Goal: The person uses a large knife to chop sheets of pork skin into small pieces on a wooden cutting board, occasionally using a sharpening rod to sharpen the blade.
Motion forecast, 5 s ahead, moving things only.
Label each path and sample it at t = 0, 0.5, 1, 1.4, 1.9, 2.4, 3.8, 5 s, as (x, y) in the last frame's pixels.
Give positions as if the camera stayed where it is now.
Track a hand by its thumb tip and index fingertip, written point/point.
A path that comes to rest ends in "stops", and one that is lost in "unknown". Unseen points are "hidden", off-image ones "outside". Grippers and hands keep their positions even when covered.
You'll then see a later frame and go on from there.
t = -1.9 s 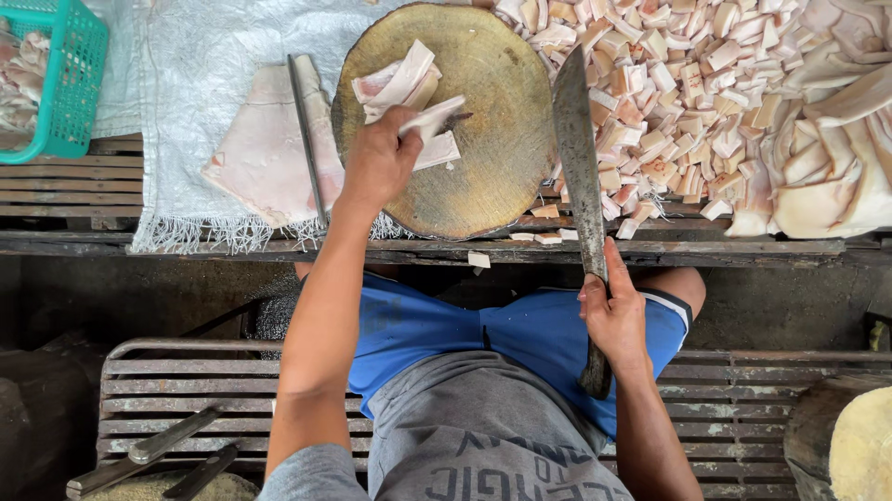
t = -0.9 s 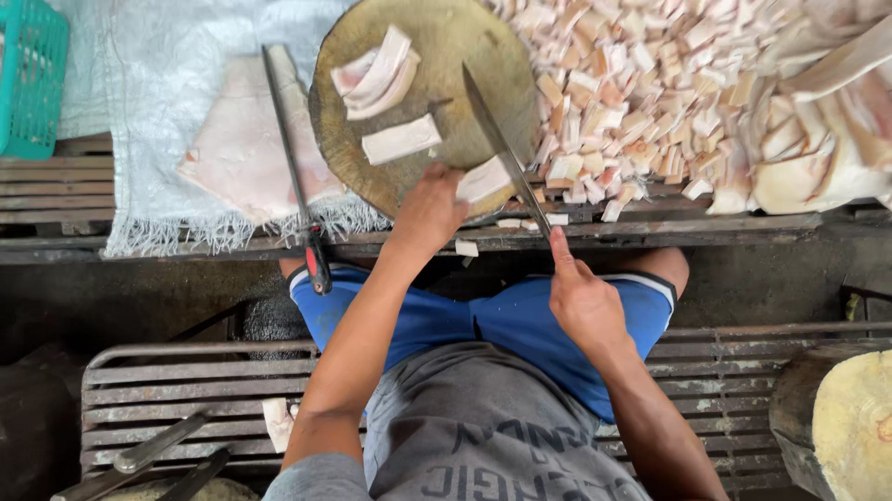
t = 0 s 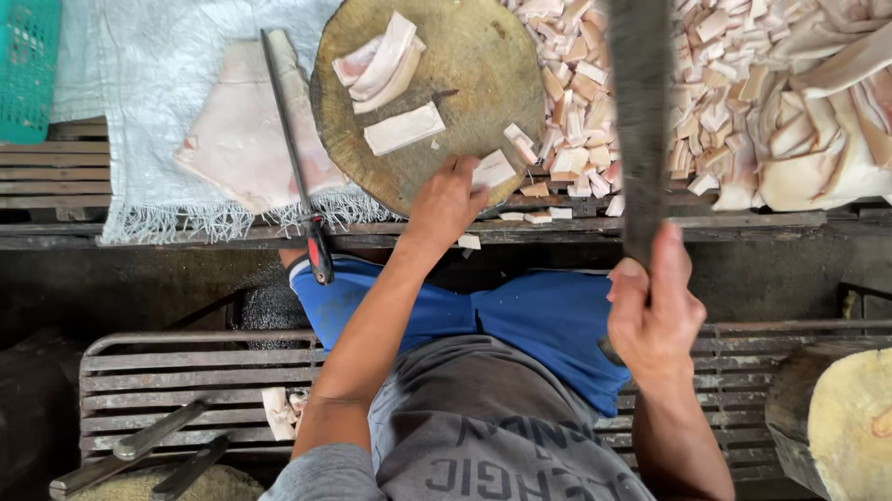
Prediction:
large knife: (644, 146) (577, 125) (527, 158) (508, 194) (571, 170) (726, 125) (501, 160) (606, 141)
pork skin strip: (489, 171) (483, 176) (457, 188) hidden hidden hidden hidden hidden
pork skin strip: (404, 128) (404, 128) (404, 128) (409, 125) (479, 170) (481, 175) (465, 180) hidden
pork skin strip: (397, 84) (397, 84) (397, 84) (397, 84) (397, 84) (397, 84) (397, 84) (421, 95)
left hand: (484, 191)/(472, 169) (488, 190)/(471, 167) (453, 185)/(436, 164) (391, 154)/(383, 128) (461, 198)/(463, 161) (456, 208)/(451, 177) (468, 206)/(458, 182) (430, 137)/(393, 98)
right hand: (632, 268)/(667, 226) (607, 269)/(629, 227) (576, 283)/(584, 237) (568, 288)/(567, 248) (586, 264)/(605, 220) (610, 253)/(642, 226) (557, 277)/(555, 230) (618, 238)/(640, 198)

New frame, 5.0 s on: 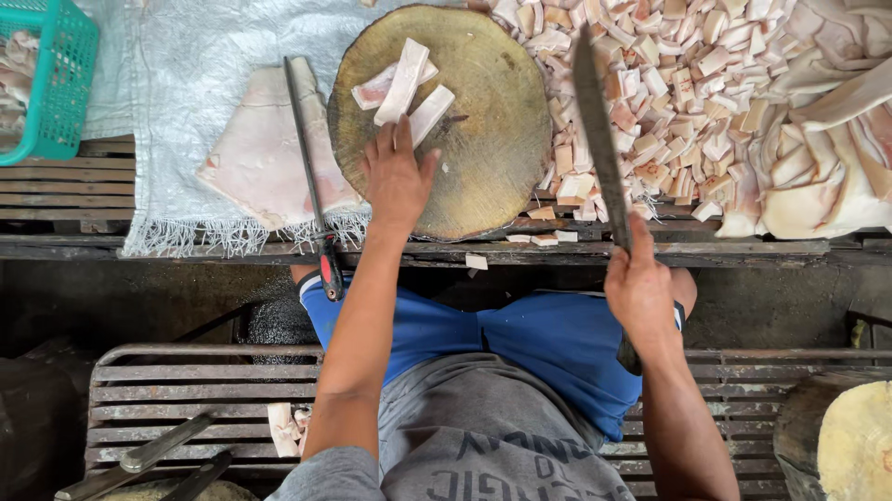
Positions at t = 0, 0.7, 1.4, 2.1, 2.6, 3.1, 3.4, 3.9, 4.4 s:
large knife: (605, 160) (693, 154) (733, 150) (584, 163) (514, 170) (488, 210) (590, 163) (569, 187) (763, 153)
pork skin strip: (426, 116) (479, 196) (475, 193) (465, 193) (457, 198) hidden hidden hidden hidden
pork skin strip: (403, 81) (403, 81) (403, 81) (403, 81) (403, 81) (403, 81) (405, 79) (461, 149) (438, 204)
left hand: (435, 155)/(401, 118) (460, 225)/(459, 188) (464, 214)/(459, 185) (456, 220)/(448, 196) (444, 219)/(422, 196) (378, 150)/(365, 134) (417, 130)/(379, 89) (456, 182)/(460, 158) (419, 218)/(426, 195)
right hand: (618, 254)/(638, 214) (653, 284)/(699, 251) (622, 290)/(664, 261) (547, 278)/(549, 243) (551, 289)/(553, 254) (557, 310)/(557, 265) (607, 258)/(625, 218) (587, 277)/(605, 233) (689, 288)/(761, 255)

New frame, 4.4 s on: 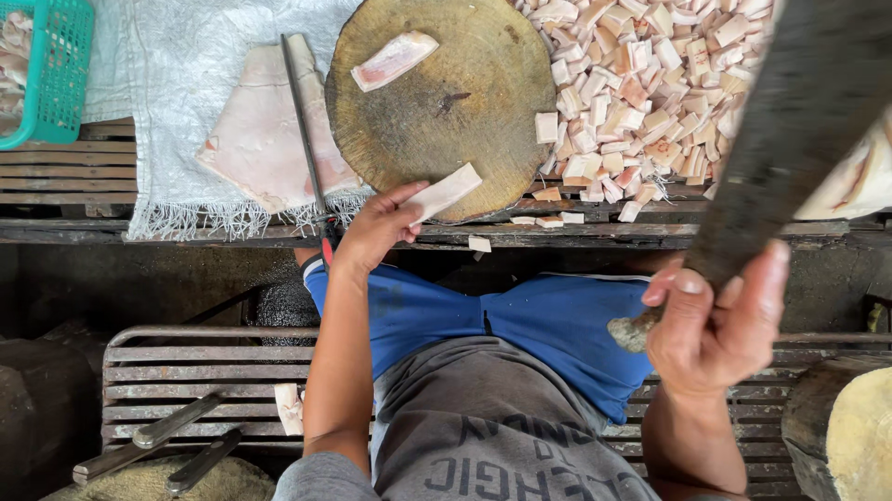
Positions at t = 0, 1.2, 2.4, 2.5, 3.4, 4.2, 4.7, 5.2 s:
large knife: (780, 146) (526, 163) (639, 143) (706, 141) (600, 143) (669, 134) (532, 165) (510, 176)
pork skin strip: (440, 195) (473, 186) (468, 183) (469, 184) hidden hidden hidden hidden
pinkish pork skin strip: (394, 61) (394, 61) (394, 61) (394, 61) (404, 61) (477, 191) stops
left hand: (422, 209)/(430, 185) (450, 217)/(442, 193) (472, 207)/(449, 181) (465, 209)/(442, 184) (411, 98)/(373, 53) (457, 217)/(458, 184) stops
right hand: (696, 287)/(773, 254) (578, 276)/(582, 228) (635, 285)/(660, 248) (618, 285)/(660, 264) (622, 242)/(642, 205) (649, 276)/(690, 238) (581, 279)/(585, 229) (575, 278)/(573, 237)

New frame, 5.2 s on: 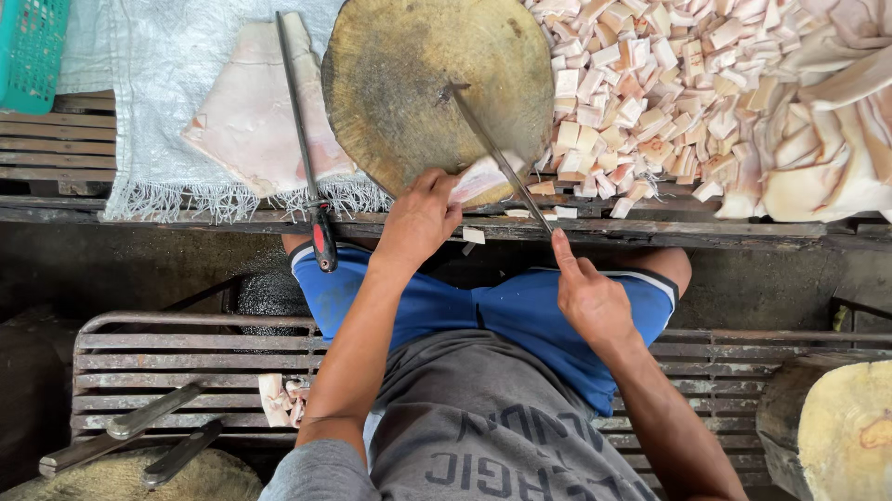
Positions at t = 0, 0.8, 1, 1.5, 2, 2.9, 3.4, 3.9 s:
large knife: (507, 170) (515, 168) (542, 135) (529, 146) (486, 163) (513, 173) (616, 118) (484, 168)
left hand: (455, 208)/(454, 181) (459, 206)/(453, 192) (464, 198)/(453, 183) (464, 202)/(454, 189) (464, 198)/(452, 185) (466, 214)/(452, 189) (449, 196)/(440, 188) (347, 224)/(306, 221)
right hand: (571, 272)/(570, 231) (565, 273)/(567, 228) (591, 262)/(599, 212) (579, 260)/(581, 217) (557, 265)/(552, 226) (568, 276)/(571, 225) (626, 209)/(650, 178) (507, 238)/(510, 225)

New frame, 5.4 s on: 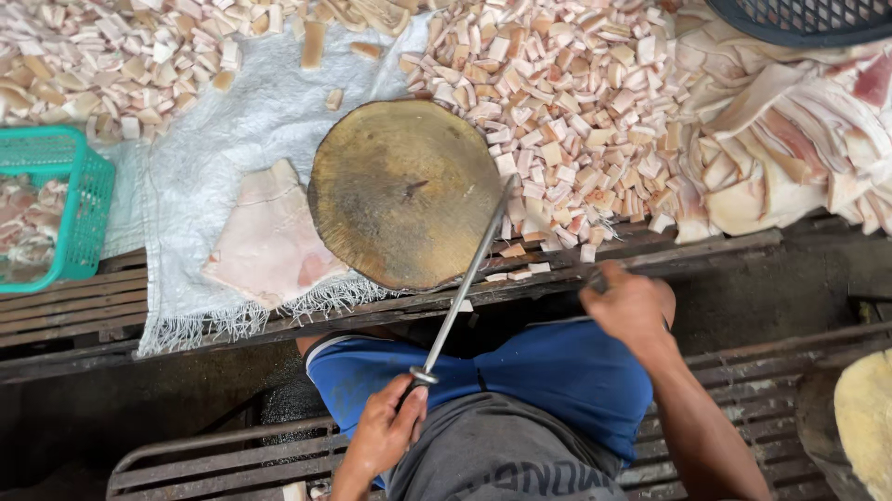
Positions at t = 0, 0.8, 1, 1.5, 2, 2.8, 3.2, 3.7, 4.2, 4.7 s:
large knife: (551, 237) (351, 313) (571, 223) (464, 231) (617, 234) (416, 295) (696, 136) (381, 300) (385, 303) (398, 291)
sharpening rod with red and black handle: (460, 296) (426, 258) (374, 315) (419, 287) (404, 309) (474, 249) (508, 252) (490, 247) (491, 246) (475, 235)
left hand: (426, 390)/(431, 395) (427, 343)/(433, 346) (386, 376)/(390, 375) (429, 319)/(429, 320) (395, 384)/(399, 388) (425, 345)/(429, 345) (456, 340)/(461, 337) (444, 333)/(443, 348) (460, 339)/(459, 356) (446, 338)/(447, 353)
right hand: (586, 288)/(598, 274) (492, 318)/(496, 301) (591, 261)/(604, 237) (517, 355)/(525, 347) (609, 272)/(615, 267) (540, 297)/(544, 277) (608, 282)/(609, 267) (518, 320)/(525, 306) (523, 321)/(530, 309) (532, 302)/(538, 290)

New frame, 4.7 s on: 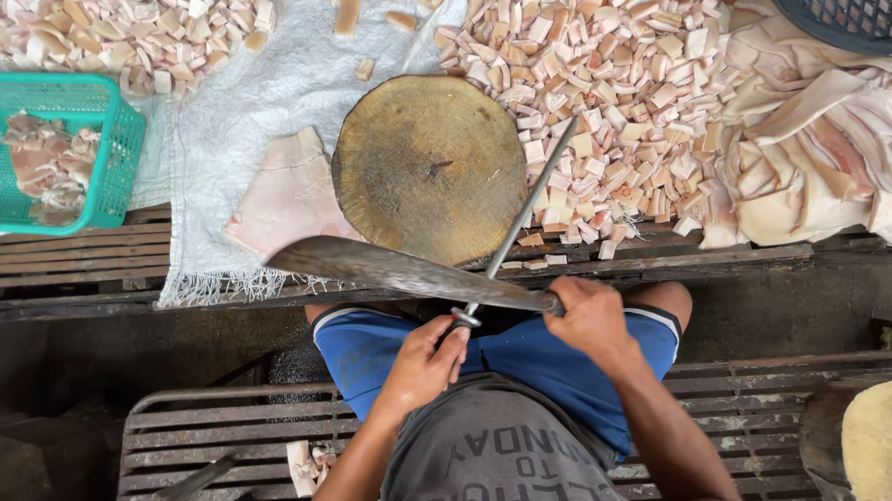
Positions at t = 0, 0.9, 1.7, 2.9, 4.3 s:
large knife: (418, 277) (477, 253) (381, 245) (414, 236) (435, 217)
sharpening rod with red and black handle: (510, 238) (491, 169) (519, 197) (490, 219) (483, 171)
left hand: (464, 331)/(463, 345) (444, 265)/(446, 267) (475, 293)/(477, 307) (439, 311)/(442, 321) (428, 267)/(428, 277)
right hand: (554, 300)/(561, 289) (528, 320)/(535, 309) (521, 292)/(529, 277) (543, 267)/(546, 246) (525, 306)/(529, 294)

